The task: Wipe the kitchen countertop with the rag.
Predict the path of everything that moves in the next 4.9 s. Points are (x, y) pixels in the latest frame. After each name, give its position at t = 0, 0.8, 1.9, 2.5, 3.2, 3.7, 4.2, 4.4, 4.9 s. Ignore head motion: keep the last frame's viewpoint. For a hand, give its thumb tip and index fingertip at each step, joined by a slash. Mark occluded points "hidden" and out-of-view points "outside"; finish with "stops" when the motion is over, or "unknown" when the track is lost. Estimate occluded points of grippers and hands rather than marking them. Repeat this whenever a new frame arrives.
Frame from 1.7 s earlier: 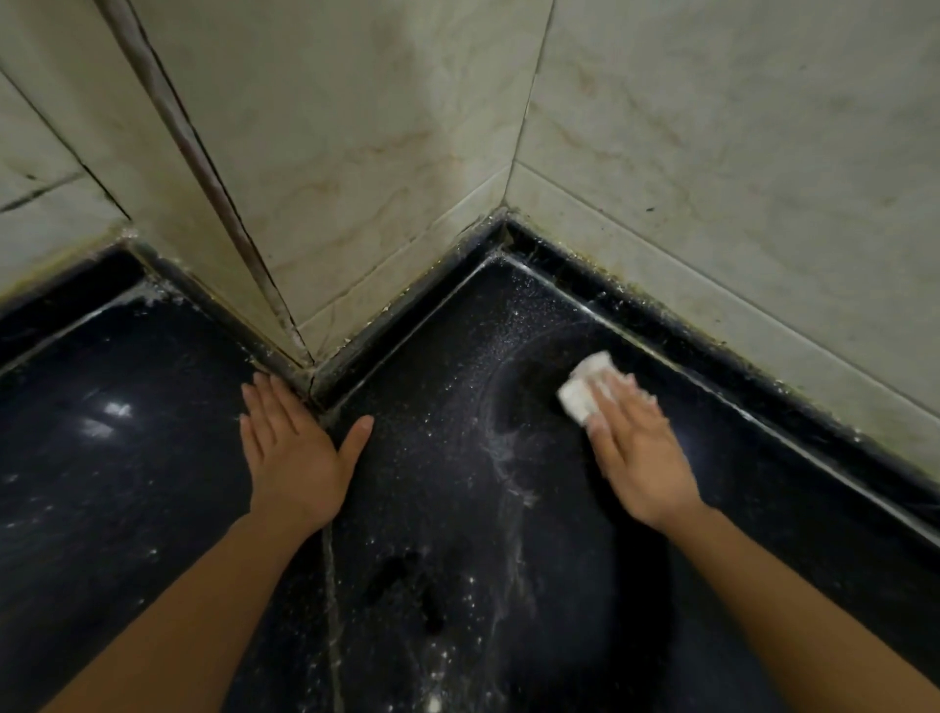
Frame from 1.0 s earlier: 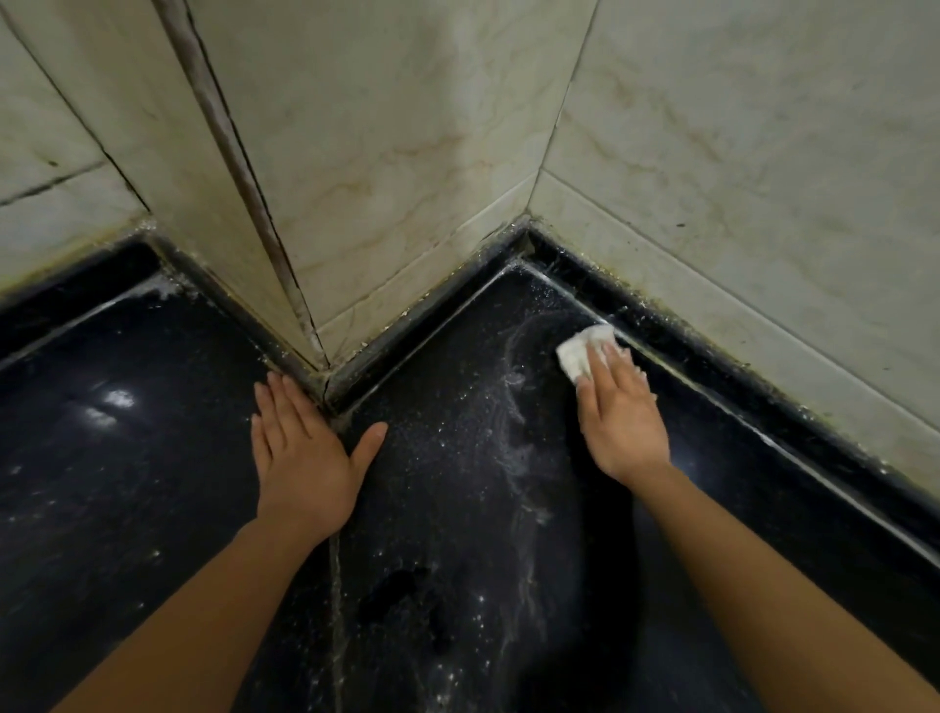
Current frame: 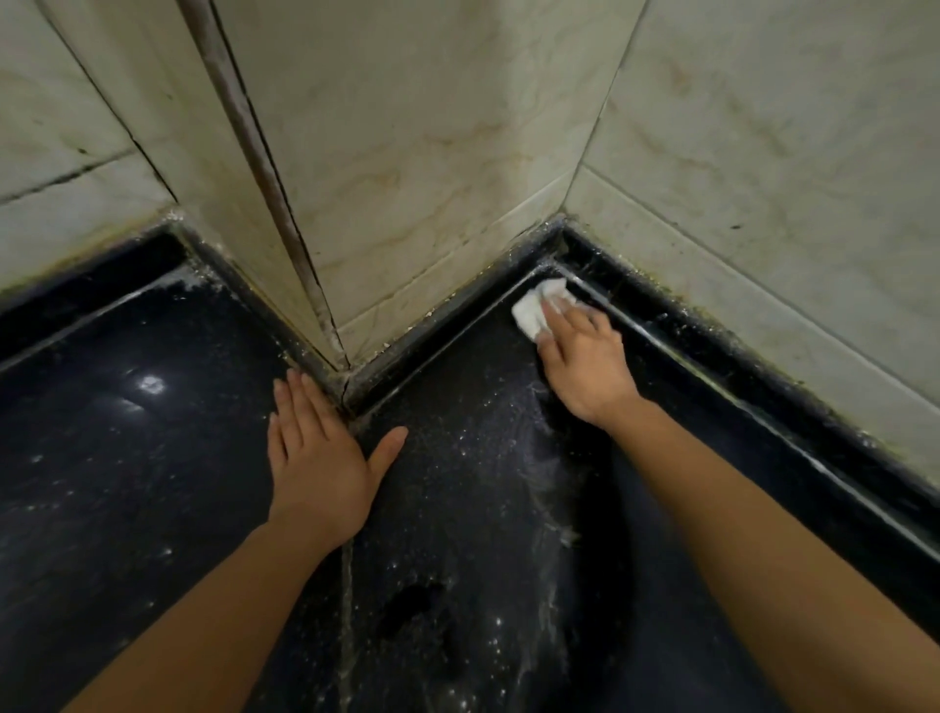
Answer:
white folded rag: (546, 310) (563, 355) (545, 347) (553, 367) (567, 581) (523, 359) (469, 455) (467, 374) (571, 444)
right hand: (539, 330)/(542, 295) (563, 383)/(554, 342) (530, 371)/(524, 332) (539, 391)/(534, 344) (566, 628)/(533, 564) (495, 376)/(498, 331) (463, 486)/(434, 434) (440, 397)/(439, 347) (544, 463)/(548, 413)

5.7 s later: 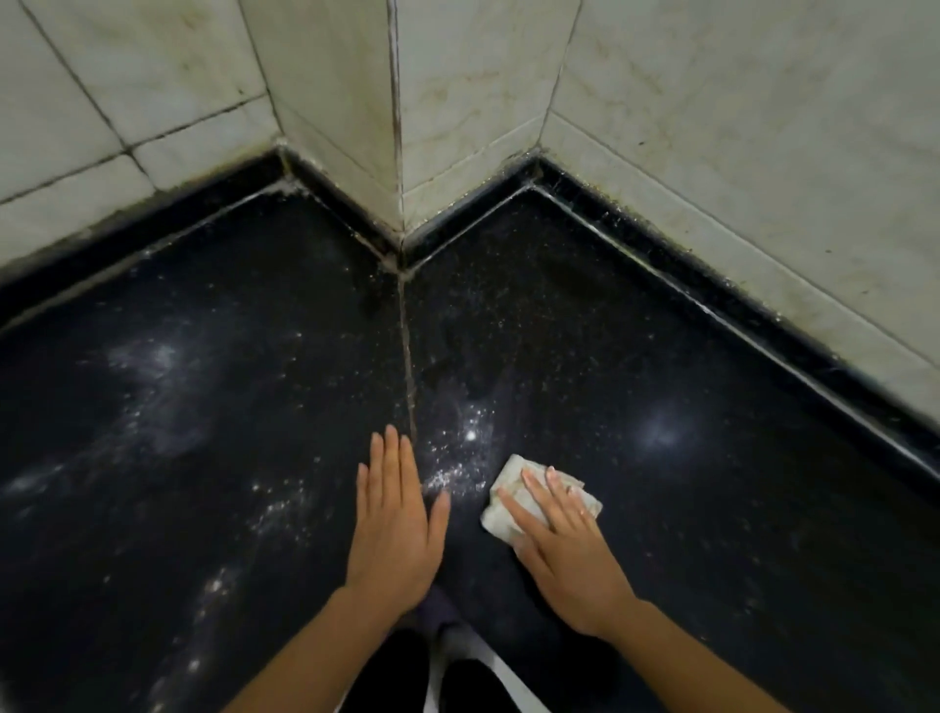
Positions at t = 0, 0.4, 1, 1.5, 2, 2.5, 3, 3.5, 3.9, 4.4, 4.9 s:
white folded rag: (532, 500) (538, 409) (494, 453) (465, 345) (497, 410) (451, 502) (518, 503) (555, 569) (516, 574) (726, 570) (646, 620)
left hand: (443, 489)/(397, 435) (389, 598)/(316, 570) (377, 604)/(287, 585) (378, 610)/(288, 582) (375, 602)/(290, 584) (377, 602)/(292, 585) (381, 602)/(292, 581) (382, 606)/(296, 581) stops
right hand: (517, 534)/(496, 491) (519, 423)/(517, 383) (492, 479)/(467, 437) (443, 354)/(440, 326) (491, 432)/(474, 395) (447, 530)/(417, 489) (499, 523)/(497, 470) (551, 606)/(527, 544) (491, 606)/(489, 547) (697, 561)/(720, 532) (628, 645)/(621, 596)

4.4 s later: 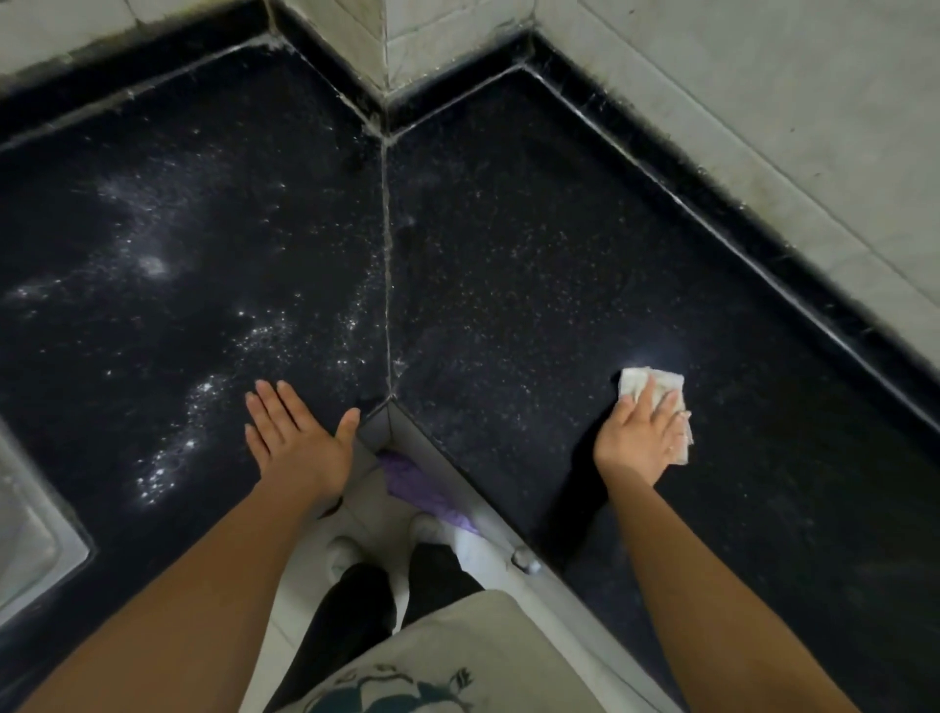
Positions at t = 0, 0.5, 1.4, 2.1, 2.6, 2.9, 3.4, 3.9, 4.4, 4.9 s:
white folded rag: (654, 410) (579, 440) (475, 421) (418, 196) (381, 295) (349, 340) (329, 236) (367, 162) (302, 259) (246, 219)
left hand: (358, 407)/(281, 384) (359, 407)/(281, 385) (358, 407)/(281, 384) (336, 401)/(263, 381) (339, 396)/(275, 390) (298, 385)/(258, 369) (170, 285)/(109, 257) (170, 280)/(107, 252) (174, 279)/(111, 251) (167, 274)/(109, 251)
right hand: (630, 401)/(655, 382) (560, 455)/(562, 426) (453, 450)/(449, 401) (398, 205)/(401, 178) (365, 318)/(356, 280) (348, 370)/(321, 338) (309, 253)/(311, 219) (351, 175)/(356, 144) (308, 284)/(276, 259) (235, 246)/(222, 210)

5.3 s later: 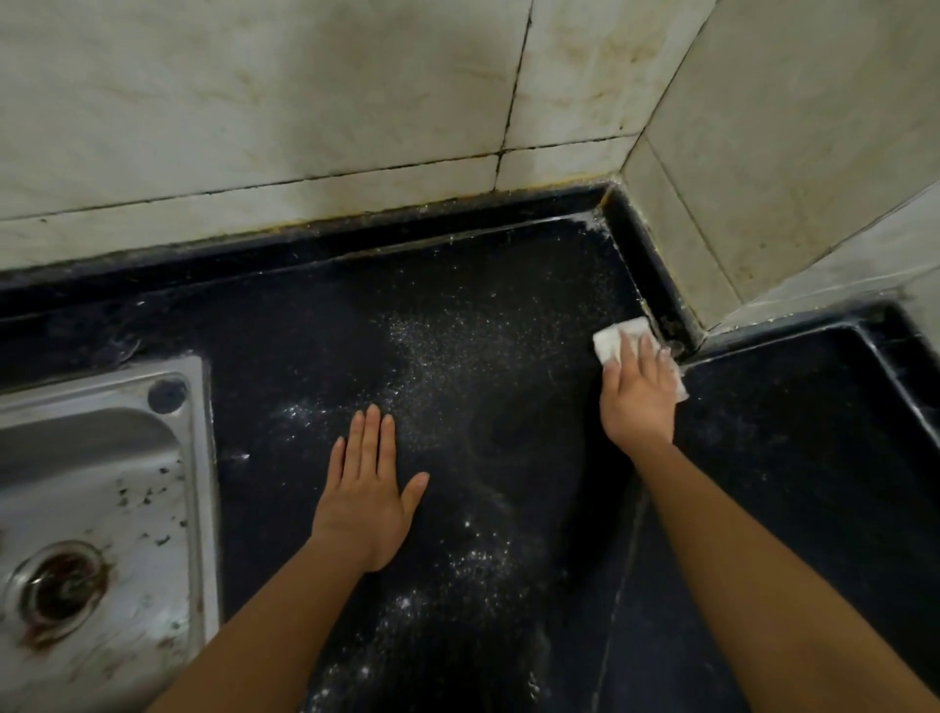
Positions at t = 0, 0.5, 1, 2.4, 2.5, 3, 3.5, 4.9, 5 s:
white folded rag: (636, 357) (559, 379) (554, 351) (598, 278) (581, 300) (576, 253) (544, 311) (447, 346) (481, 338)
left hand: (424, 465)/(379, 409) (411, 425)/(369, 379) (368, 333)/(320, 301) stops
right hand: (613, 362)/(626, 336) (549, 402)/(539, 368) (537, 377)/(534, 340) (575, 288)/(583, 260) (562, 314)/(565, 284) (557, 259)/(563, 234) (538, 333)/(521, 303) (448, 377)/(423, 340) (484, 367)/(456, 334)

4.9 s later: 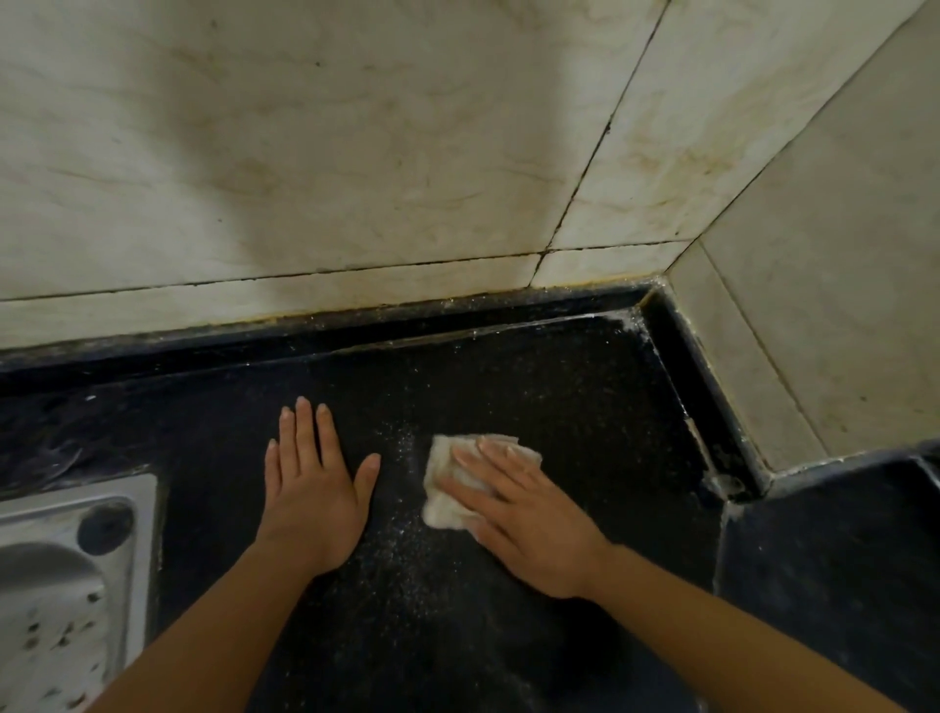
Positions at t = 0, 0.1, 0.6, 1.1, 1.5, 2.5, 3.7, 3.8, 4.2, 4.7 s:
white folded rag: (472, 478) (511, 467) (474, 367) (452, 442) (386, 384) (473, 537) (519, 671) outside (460, 497) outside
left hand: (373, 448)/(319, 400) (373, 448)/(318, 401) (359, 441)/(315, 398) (235, 566)/(166, 517) (228, 586)/(157, 533) (232, 572)/(151, 525) outside/(142, 650) stops
right hand: (471, 518)/(442, 469) (513, 504)/(481, 460) (445, 374)/(465, 331) (446, 480)/(419, 445) (355, 401)/(373, 352) (442, 574)/(446, 506) outside/(493, 640) outside/(480, 711) (442, 528)/(436, 472) outside

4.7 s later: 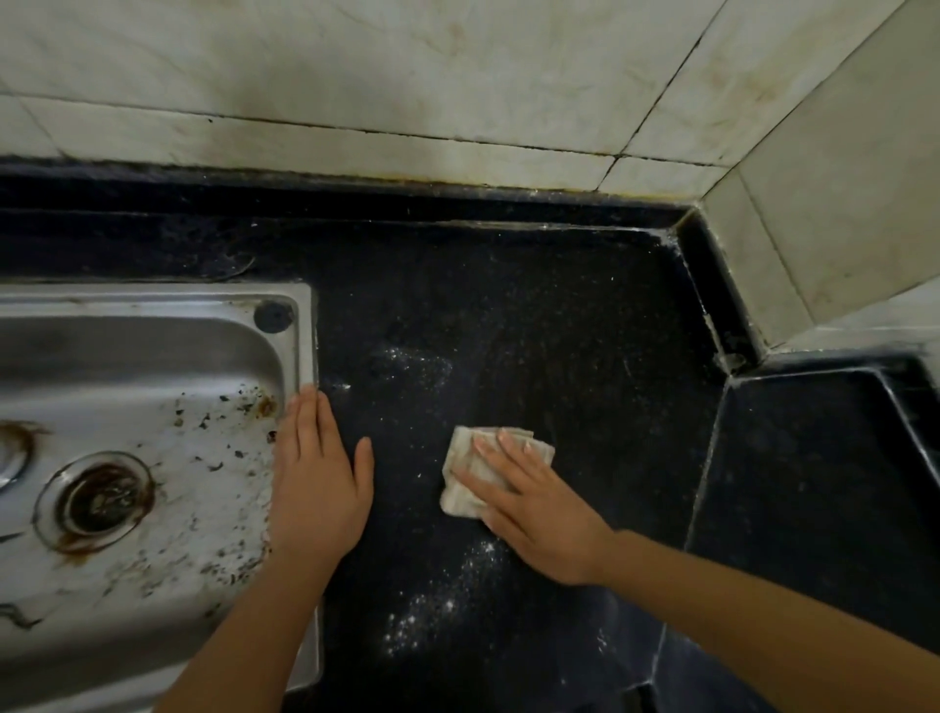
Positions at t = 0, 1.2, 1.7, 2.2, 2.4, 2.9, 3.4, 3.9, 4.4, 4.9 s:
white folded rag: (489, 469) (431, 316) (415, 458) (365, 268) (357, 319) (380, 440) (512, 343) (660, 500) (594, 680) (659, 488)
left hand: (360, 435)/(313, 396) (349, 432)/(312, 389) (340, 430)/(312, 386) (340, 424)/(315, 385) (340, 426)/(313, 385) (348, 429)/(309, 383) (353, 431)/(309, 387) (356, 497)/(320, 443) (340, 616)/(307, 554) (345, 610)/(312, 548)
right hand: (486, 511)/(457, 465) (419, 336)/(406, 299) (420, 500)/(378, 466) (350, 286)/(343, 251) (349, 349)/(329, 305) (392, 471)/(352, 439) (497, 361)/(501, 327) (640, 513)/(651, 474) outside/(563, 649) (639, 502)/(652, 463)

